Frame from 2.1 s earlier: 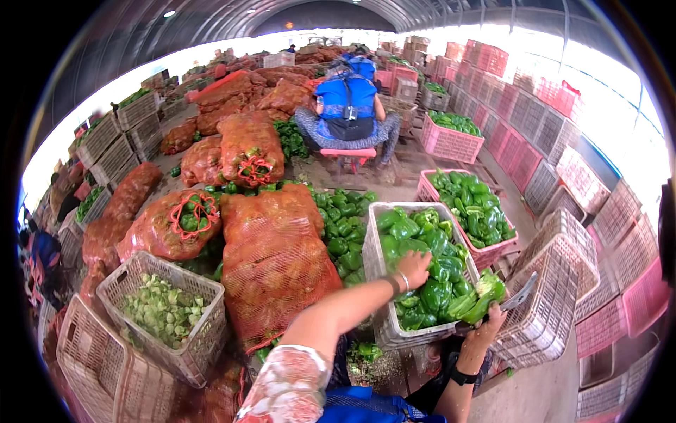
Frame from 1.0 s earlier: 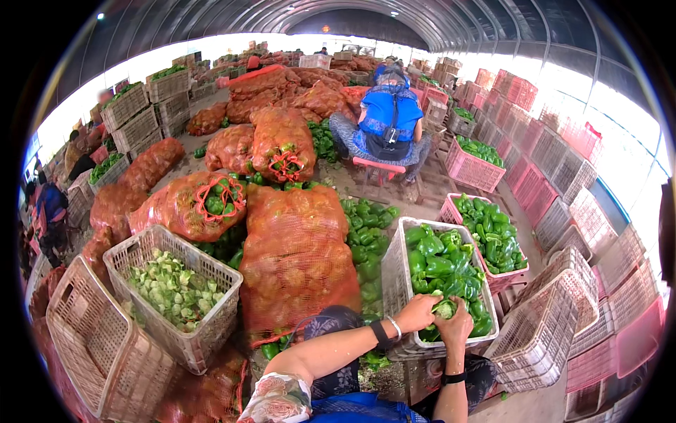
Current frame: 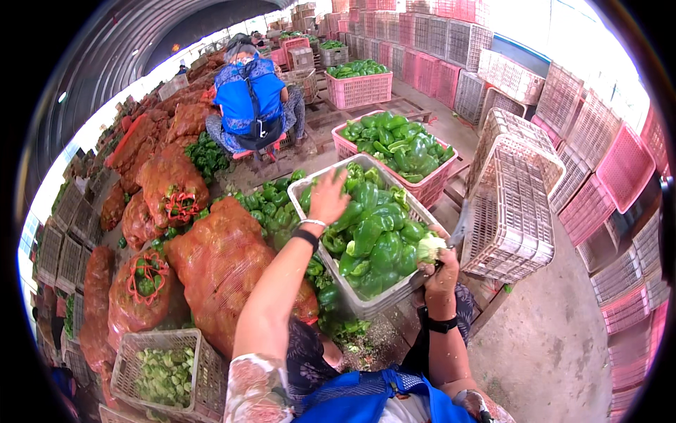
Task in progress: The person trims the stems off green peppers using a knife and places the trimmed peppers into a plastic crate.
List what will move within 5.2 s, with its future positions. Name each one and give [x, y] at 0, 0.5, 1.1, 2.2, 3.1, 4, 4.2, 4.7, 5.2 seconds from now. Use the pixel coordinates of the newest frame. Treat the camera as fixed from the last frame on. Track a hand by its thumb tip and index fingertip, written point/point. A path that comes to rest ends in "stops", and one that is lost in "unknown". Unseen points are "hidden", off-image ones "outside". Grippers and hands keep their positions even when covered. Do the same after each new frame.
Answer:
curved-blade knife: [457, 233] [398, 234] [382, 224] [407, 227] [233, 232] [375, 196] [383, 206] [403, 212] [437, 234]
green bell pepper: [430, 249] [379, 250] [364, 262] [373, 244] hidden hidden hidden hidden hidden
large orange mesh sack of peppers: [232, 270] [232, 270] [232, 270] [232, 270] [232, 270] [206, 281] [223, 281] [228, 283] [228, 283]
left hand: [347, 196]/[345, 176] [376, 249]/[380, 246] [359, 257]/[354, 261] [362, 256]/[359, 255] [249, 328]/[248, 327] [191, 296]/[194, 296] [244, 309]/[248, 305] [323, 303]/[323, 300] [335, 307]/[336, 304]
right hand: [441, 249]/[432, 228] [377, 264]/[379, 234] [366, 270]/[371, 248] [373, 244]/[382, 235] [236, 272]/[229, 255] [382, 220]/[383, 201] [389, 226]/[387, 206] [401, 235]/[400, 223] [421, 254]/[424, 244]

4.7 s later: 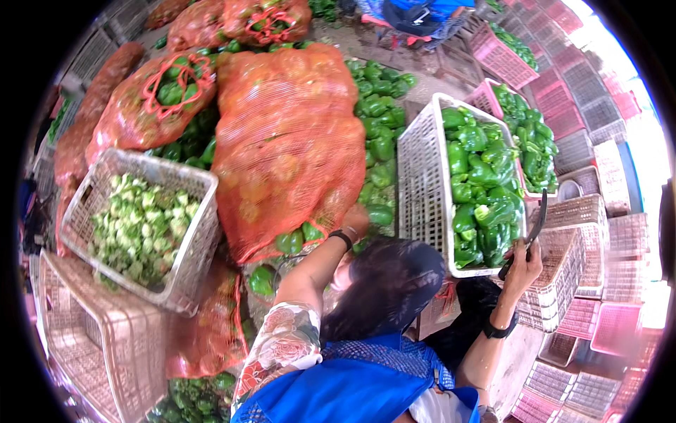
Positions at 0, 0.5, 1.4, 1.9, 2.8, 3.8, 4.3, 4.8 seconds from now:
curved-blade knife: [536, 226] [537, 262] [501, 238] [516, 197] hidden [505, 217] [529, 224] [523, 167]
green bell pepper: hidden hidden [390, 177] [479, 215] [492, 212] [480, 225] [473, 241] [455, 216]
left hand: [363, 218]/[363, 214] [365, 226]/[365, 223] [388, 190]/[380, 166] [469, 236]/[469, 180] [488, 232]/[483, 194] [469, 221]/[476, 213] [456, 232]/[468, 221] [441, 208]/[456, 197]
right hand: [521, 241]/[524, 230] [517, 266]/[520, 258] [483, 260]/[484, 249] [465, 250]/[496, 214] [481, 263]/[503, 241] [512, 237]/[512, 227] [504, 244]/[500, 221] [501, 171]/[507, 177]

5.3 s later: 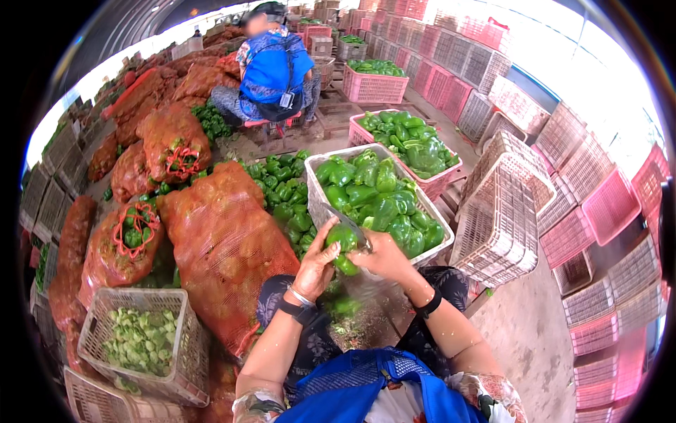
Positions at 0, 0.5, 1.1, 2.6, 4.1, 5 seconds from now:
curved-blade knife: [351, 227] [380, 245] [468, 223] [502, 232] [404, 211] [313, 277]
green bell pepper: [344, 247] [362, 239] [441, 225] [473, 234] hidden hidden
green bell pepper with a blemish: hidden hidden hidden hidden [277, 344] [293, 260]
left hand: [340, 246]/[339, 221] [372, 250]/[353, 224] [374, 205]/[351, 185] [374, 197]/[371, 190] [280, 351]/[268, 337] [302, 288]/[286, 249]
right hand: [352, 257]/[353, 241] [371, 249]/[382, 237] [442, 223]/[444, 218] [483, 238]/[477, 231] [381, 229]/[378, 217] [339, 304]/[335, 276]

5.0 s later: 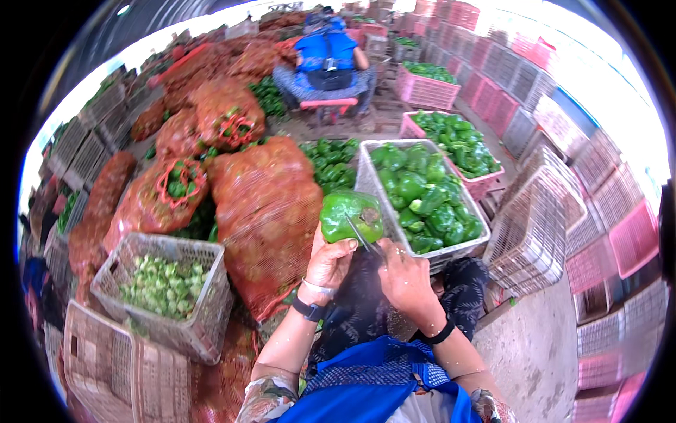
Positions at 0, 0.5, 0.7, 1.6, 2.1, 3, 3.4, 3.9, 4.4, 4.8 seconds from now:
curved-blade knife: [364, 239] [456, 252] [502, 271] [441, 237] [427, 238] [450, 160] [413, 193] [411, 207] [458, 203] [517, 210]
green bell pepper with a blemish: [351, 218] [453, 238] [495, 269] [435, 216] [403, 257] [394, 209] [397, 218] [398, 223] [412, 224] [492, 221]
left hand: [356, 245]/[344, 208] [458, 265]/[448, 226] [492, 286]/[493, 256] [429, 238]/[425, 194] [395, 276]/[410, 238] [387, 211]/[394, 193] [378, 207]/[390, 199] [397, 223]/[393, 211] [405, 227]/[400, 206] [348, 168]/[336, 153]
right hand: [384, 269]/[386, 241] [467, 273]/[476, 252] [503, 292]/[513, 277] [448, 262]/[447, 249] [416, 268]/[417, 233] [434, 180]/[444, 161] [402, 221]/[405, 202] [392, 228]/[410, 214] [445, 212]/[438, 213] [506, 222]/[497, 209]

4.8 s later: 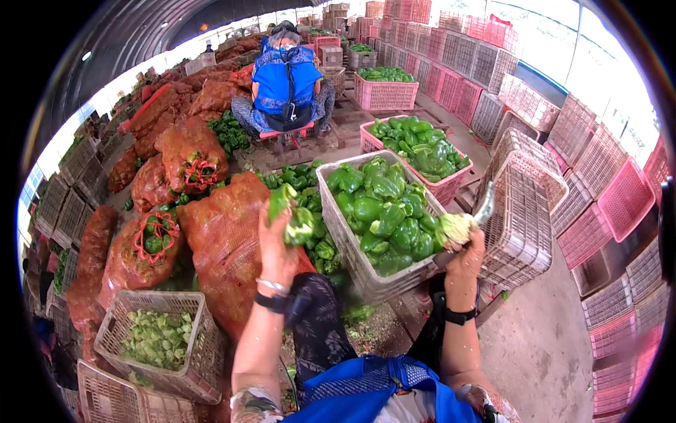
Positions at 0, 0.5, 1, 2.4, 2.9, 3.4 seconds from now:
curved-blade knife: [482, 211] [469, 226] [440, 210] [452, 214] [551, 264] [389, 175]
green bell pepper with a blemish: [455, 228] [444, 250] [413, 225] [420, 224] [528, 255] [365, 164]
left hand: [288, 209]/[278, 195] [351, 179]/[345, 173] [407, 224]/[410, 221] [394, 227]/[392, 225] [356, 177]/[355, 164] [294, 327]/[296, 332]
right hand: [472, 227]/[460, 215] [457, 247]/[449, 236] [425, 225]/[417, 218] [422, 228]/[430, 218] [532, 259]/[538, 254] [373, 167]/[365, 173]

